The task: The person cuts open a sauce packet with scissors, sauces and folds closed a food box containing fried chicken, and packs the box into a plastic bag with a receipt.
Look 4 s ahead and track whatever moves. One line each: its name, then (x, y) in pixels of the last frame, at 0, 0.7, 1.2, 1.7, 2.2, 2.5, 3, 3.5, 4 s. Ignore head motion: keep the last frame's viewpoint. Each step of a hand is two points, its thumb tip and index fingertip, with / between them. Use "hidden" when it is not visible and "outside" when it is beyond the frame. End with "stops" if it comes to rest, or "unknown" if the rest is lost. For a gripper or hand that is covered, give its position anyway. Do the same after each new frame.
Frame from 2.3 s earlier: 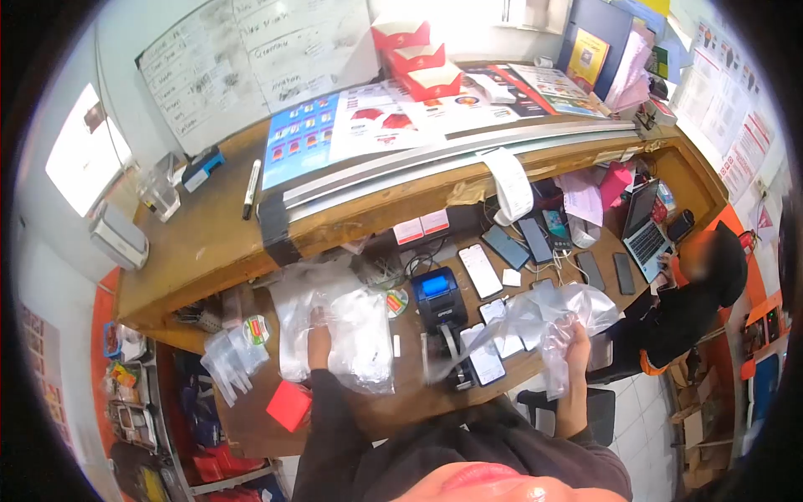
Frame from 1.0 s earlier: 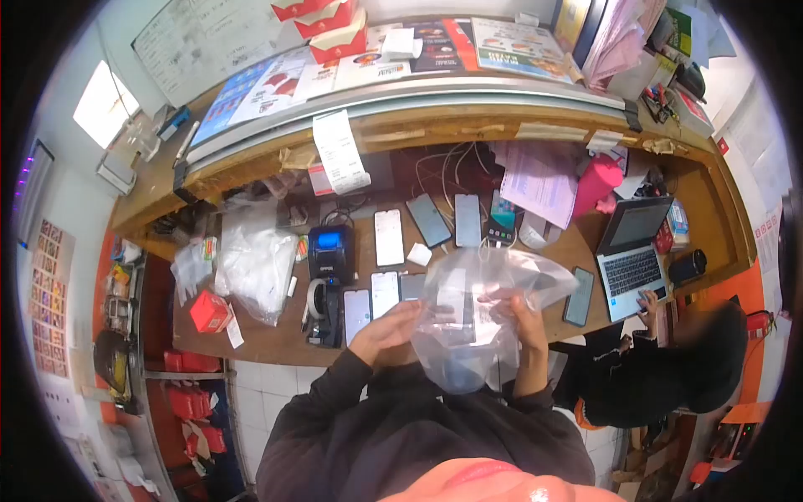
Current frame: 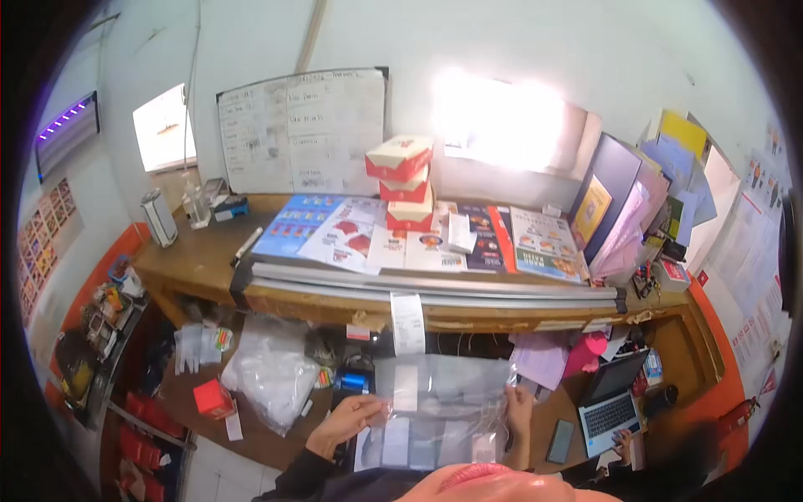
clear plastic bag: (445, 402) (427, 401) (409, 407) (481, 421) (469, 463) outside outside outside outside
left hand: (378, 406)/(388, 404) (416, 400)/(421, 399) (426, 417)/(430, 416) (429, 407)/(423, 404) (413, 430)/(410, 432) (411, 490)/(406, 492) (402, 486)/(393, 487) outside outside
right hand: (510, 385)/(505, 396) (456, 395)/(458, 403) (418, 421)/(426, 426) (522, 440)/(530, 444) (502, 501)/outside outside outside outside outside

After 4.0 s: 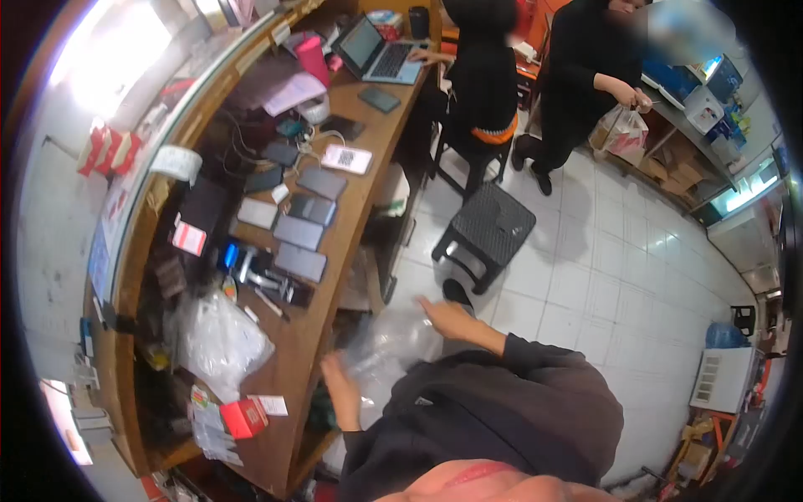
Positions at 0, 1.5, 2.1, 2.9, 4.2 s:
clear plastic bag: (389, 348) (289, 418) (242, 406) (260, 455) (286, 390)
left hand: (344, 372)/(338, 351) (290, 450)/(285, 451) (231, 450)/(245, 460) (285, 489)/(285, 494) (305, 450)/(303, 435)
right hand: (433, 320)/(420, 302) (296, 398)/(295, 380) (236, 331)/(248, 334) (249, 399)/(235, 410) (248, 336)/(256, 341)

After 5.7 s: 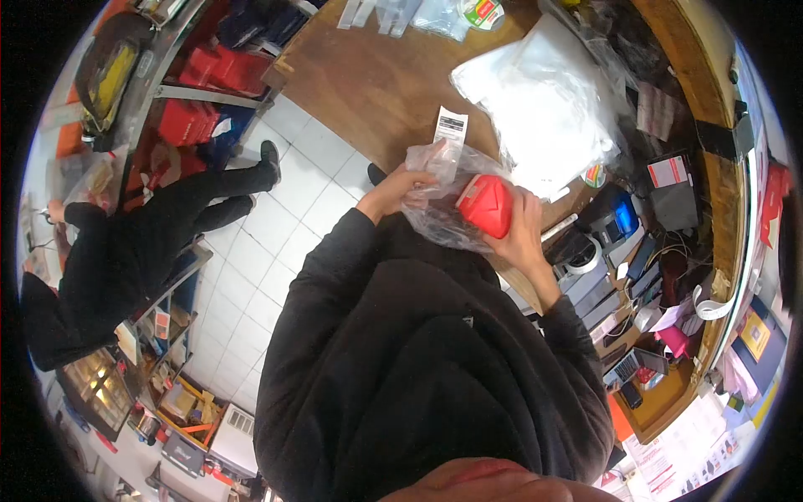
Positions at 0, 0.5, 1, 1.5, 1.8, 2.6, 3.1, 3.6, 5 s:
clear plastic bag: (449, 201) (463, 180) (452, 172) (466, 154) hidden hidden hidden (455, 174) (455, 175)
small red food box: (484, 206) (480, 204) (469, 217) hidden hidden hidden hidden (495, 205) (507, 212)
left hand: (433, 178)/(438, 164) (451, 162)/(456, 148) (330, 155)/(343, 148) (246, 127)/(258, 120) (284, 88)/(261, 92) (304, 76)/(276, 65) (312, 72)/(271, 73) (302, 61)/(270, 71) (502, 194)/(503, 178)
right hand: (491, 232)/(511, 181) (486, 232)/(497, 175) (405, 165)/(408, 114) (385, 134)/(423, 111) (391, 129)/(425, 105) (349, 111)/(357, 80) (313, 97)/(318, 73) (539, 198)/(539, 198) (698, 322)/(715, 317)

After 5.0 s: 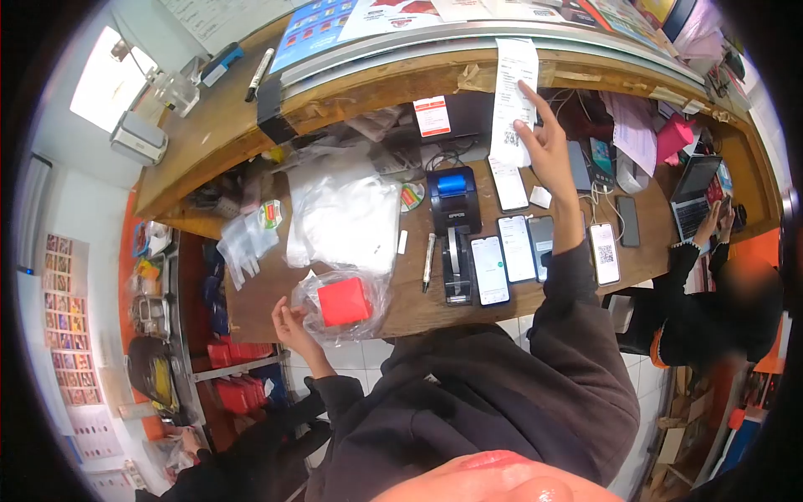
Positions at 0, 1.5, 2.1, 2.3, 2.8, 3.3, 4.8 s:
long printed receipt: (514, 103) (321, 291) (248, 412) (266, 430) (293, 273) (419, 59) (424, 60)
left hand: (283, 307)/(285, 298) (360, 261)/(370, 240) (272, 388)/(268, 375) (292, 393)/(285, 386) (303, 347)/(290, 339) (189, 414)/(191, 427) (240, 294)/(224, 292)
right hand: (516, 124)/(522, 87) (382, 279)/(380, 273) (311, 358)/(308, 354) (299, 365)/(294, 365) (345, 237)/(351, 232) (416, 58)/(432, 52) (459, 59)/(477, 53)

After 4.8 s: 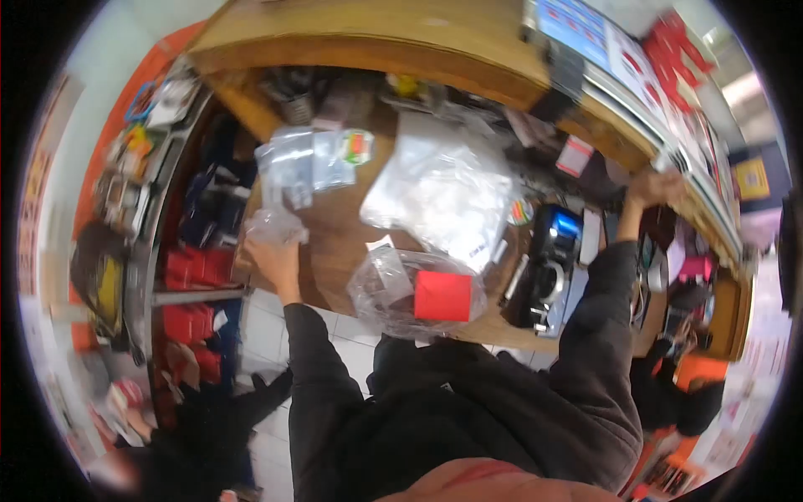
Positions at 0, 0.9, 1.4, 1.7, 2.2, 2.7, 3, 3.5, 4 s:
long printed receipt: (665, 161) (585, 234) (578, 322) (557, 280) (549, 278) (544, 288) (546, 287) (556, 275) (598, 247)
left hand: (290, 233)/(267, 222) (458, 303)/(419, 296) (580, 323)/(580, 298) (557, 289)/(549, 277) (547, 287)/(540, 277) (541, 291)/(533, 284) (544, 289)/(537, 281) (562, 275)/(560, 262) (635, 178)/(633, 147)
right hand: (661, 162)/(673, 168) (568, 268)/(573, 263) (589, 300)/(572, 306) (604, 184)/(608, 181) (606, 172)/(611, 169) (577, 181)/(583, 172) (584, 166)/(595, 158) (554, 297)/(551, 281) (557, 325)/(550, 321)

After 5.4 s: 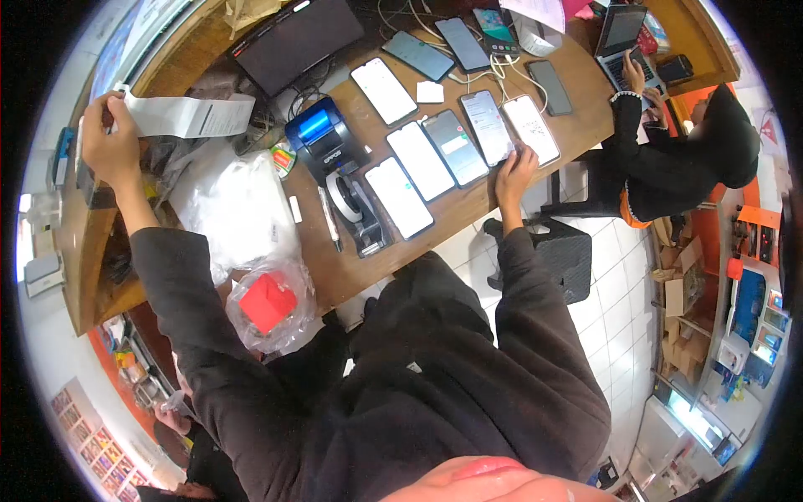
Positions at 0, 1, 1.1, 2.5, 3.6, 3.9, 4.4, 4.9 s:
long printed receipt: (186, 115) (193, 121) (194, 119) (188, 124) (225, 109) stops
left hand: (114, 97)/(116, 93) (104, 120)/(111, 105) (104, 128)/(110, 112) (102, 141)/(98, 133) (108, 126)/(108, 118) stops
right hand: (514, 152)/(518, 143) (558, 158)/(567, 148) (549, 150)/(554, 144) (430, 121)/(421, 109) (391, 86)/(380, 72) (395, 84)/(382, 72) (392, 85)/(380, 70) (387, 87)/(379, 68)

